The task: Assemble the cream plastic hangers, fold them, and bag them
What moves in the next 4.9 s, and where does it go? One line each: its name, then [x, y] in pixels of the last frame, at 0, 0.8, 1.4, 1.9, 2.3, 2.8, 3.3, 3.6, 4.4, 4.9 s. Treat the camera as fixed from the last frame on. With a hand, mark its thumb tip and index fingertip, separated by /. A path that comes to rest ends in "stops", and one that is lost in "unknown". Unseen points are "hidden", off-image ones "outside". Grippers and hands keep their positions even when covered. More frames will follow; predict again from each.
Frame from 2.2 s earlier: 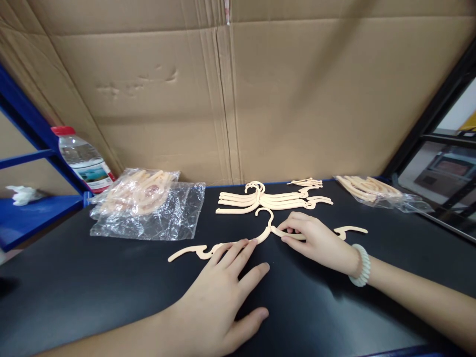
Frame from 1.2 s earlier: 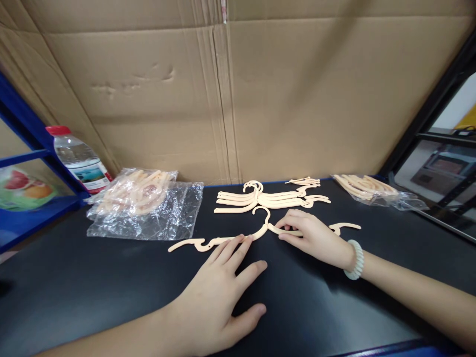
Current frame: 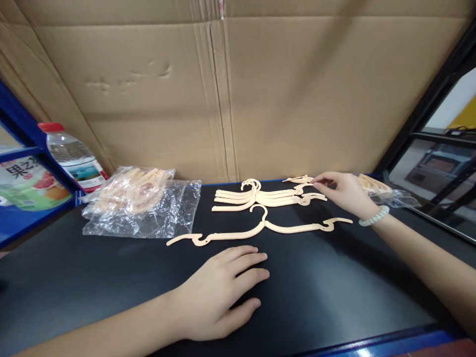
cream plastic folding hanger: [255, 201] [255, 201] [255, 201] [255, 201] [255, 201] [255, 202] [262, 220] [263, 222] [276, 198] [296, 204]
cream hanger end piece: hidden hidden [297, 179] [272, 182] [240, 224] [190, 197] [187, 194] [183, 202] [183, 212] [195, 220]
left hand: [253, 303]/[269, 279] [252, 303]/[272, 284] [252, 307]/[272, 284] [254, 269]/[261, 251] [249, 244]/[246, 253] [210, 207]/[209, 208] [211, 203]/[204, 209] [211, 212]/[209, 211] [211, 220]/[209, 221] [217, 228]/[213, 231]
right hand: [313, 183]/[311, 185] [306, 177]/[306, 175] [292, 176]/[292, 172] [267, 189]/[270, 192] [240, 228]/[242, 227] [275, 204]/[275, 206] [281, 205]/[271, 207] [270, 214]/[267, 217] [292, 200]/[288, 209] [296, 214]/[302, 223]

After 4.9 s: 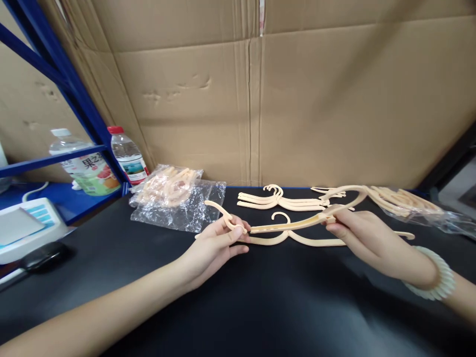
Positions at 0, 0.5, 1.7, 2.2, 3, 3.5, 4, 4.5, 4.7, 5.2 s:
cream plastic folding hanger: [327, 213] [323, 225] [321, 222] [316, 233] [321, 205] [298, 232] [294, 238] [294, 236] stops
cream hanger end piece: [227, 217] [232, 222] [235, 222] [228, 222] [223, 227] [224, 254] [222, 238] stops
left hand: [247, 228]/[241, 230] [249, 237]/[243, 242] [250, 237]/[244, 241] [250, 240]/[236, 238] [252, 236]/[257, 237] [281, 340]/[298, 311] [280, 356]/[296, 299] [274, 353]/[291, 288] [274, 344]/[290, 284] [269, 326]/[285, 277]
right hand: [327, 224]/[333, 234] [329, 233]/[330, 243] [323, 232]/[332, 244] [321, 242]/[326, 252] [325, 220]/[324, 226] [305, 236]/[312, 248] [304, 243]/[301, 245] [303, 247]/[298, 237] [308, 245]/[301, 233] [312, 245]/[305, 239]

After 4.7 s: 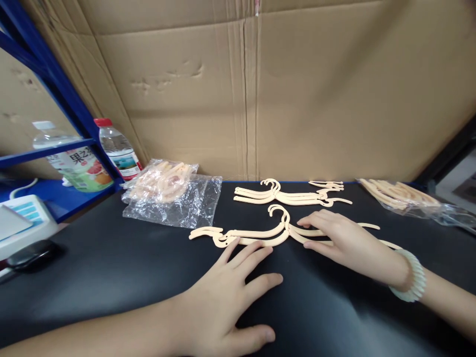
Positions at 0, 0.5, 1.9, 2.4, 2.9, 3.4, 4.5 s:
cream hanger end piece: hidden hidden hidden hidden [329, 183] [331, 182] [245, 241]
left hand: [268, 340]/[285, 280] [264, 322]/[280, 273] [261, 308]/[274, 267] [258, 302]/[282, 282] [256, 299]/[283, 283] [256, 298]/[284, 284] [265, 251]/[258, 262]
right hand: [305, 240]/[298, 228] [309, 240]/[302, 234] [309, 239]/[304, 233] [308, 234]/[304, 231] [347, 188]/[341, 188] [335, 183]/[333, 180] [265, 254]/[261, 250]

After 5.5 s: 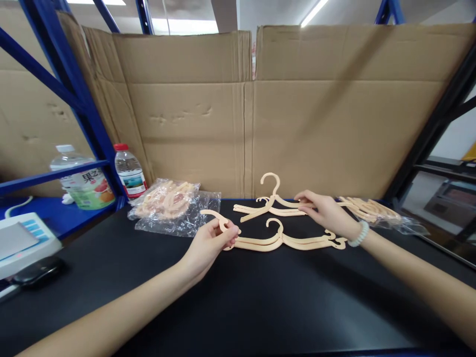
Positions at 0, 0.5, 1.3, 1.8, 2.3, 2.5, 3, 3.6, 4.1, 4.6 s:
cream plastic folding hanger: [274, 197] [298, 210] [300, 220] [295, 222] [297, 222] [297, 222] [292, 216] [289, 208] [285, 211] [282, 234]
cream hanger end piece: [222, 220] [222, 218] [228, 221] [225, 225] [224, 224] [225, 225] [222, 226] [214, 226] [227, 230] [219, 237]
left hand: [242, 227]/[233, 231] [240, 228]/[236, 231] [242, 234]/[238, 235] [243, 235]/[237, 238] [242, 235]/[235, 236] [243, 237]/[235, 239] [243, 239]/[232, 238] [236, 228]/[233, 226] [277, 331]/[296, 313] [266, 306]/[277, 279]
right hand: [300, 206]/[295, 202] [317, 225]/[309, 218] [319, 230]/[311, 224] [318, 231]/[311, 226] [320, 229]/[313, 225] [320, 230]/[313, 225] [318, 232]/[308, 227] [315, 236]/[304, 225] [314, 235]/[303, 230] [312, 251]/[313, 259]

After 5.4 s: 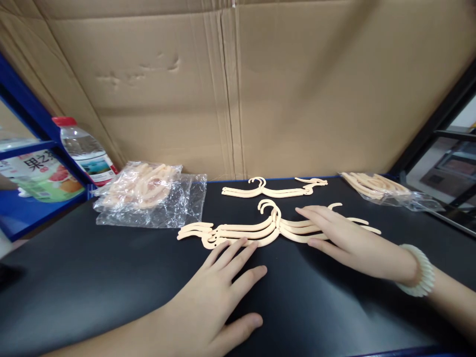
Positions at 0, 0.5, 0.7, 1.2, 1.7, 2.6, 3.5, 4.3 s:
cream plastic folding hanger: [262, 191] [262, 191] [262, 191] [262, 191] [262, 191] [262, 191] [261, 192] [275, 196]
cream hanger end piece: [311, 180] [311, 180] [311, 180] [311, 180] [311, 180] [317, 174] [205, 232] [175, 203]
left hand: [254, 316]/[269, 271] [254, 315]/[268, 272] [253, 310]/[268, 270] [250, 300]/[273, 271] [248, 296]/[272, 285] [247, 295]/[267, 284] [230, 231]/[229, 239] [209, 216]/[210, 214]
right hand: [310, 238]/[296, 213] [300, 238]/[289, 214] [300, 235]/[289, 212] [301, 228]/[291, 205] [323, 174]/[321, 175] [316, 171]/[317, 171] [281, 197]/[274, 192] [304, 205]/[298, 200]

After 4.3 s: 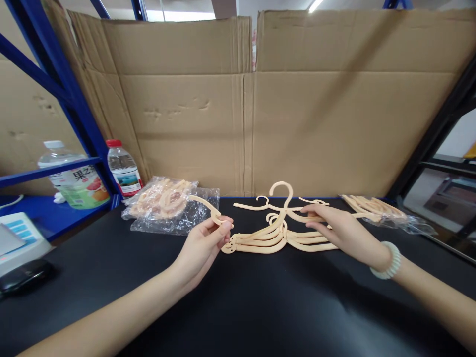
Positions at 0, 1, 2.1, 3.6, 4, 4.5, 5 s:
cream plastic folding hanger: [285, 211] [302, 223] [297, 209] [289, 228] stops
cream hanger end piece: [213, 210] [228, 218] [215, 227] [233, 230] stops
left hand: [234, 223]/[232, 223] [242, 231]/[237, 235] [242, 232]/[234, 235] [278, 327]/[286, 272] [269, 317]/[279, 262] [264, 306]/[282, 266] [265, 319]/[291, 288]
right hand: [310, 220]/[304, 215] [320, 230]/[310, 227] [316, 233]/[306, 227] [307, 254]/[297, 227] [303, 248]/[293, 225] [303, 246]/[292, 225] [307, 247]/[300, 250]

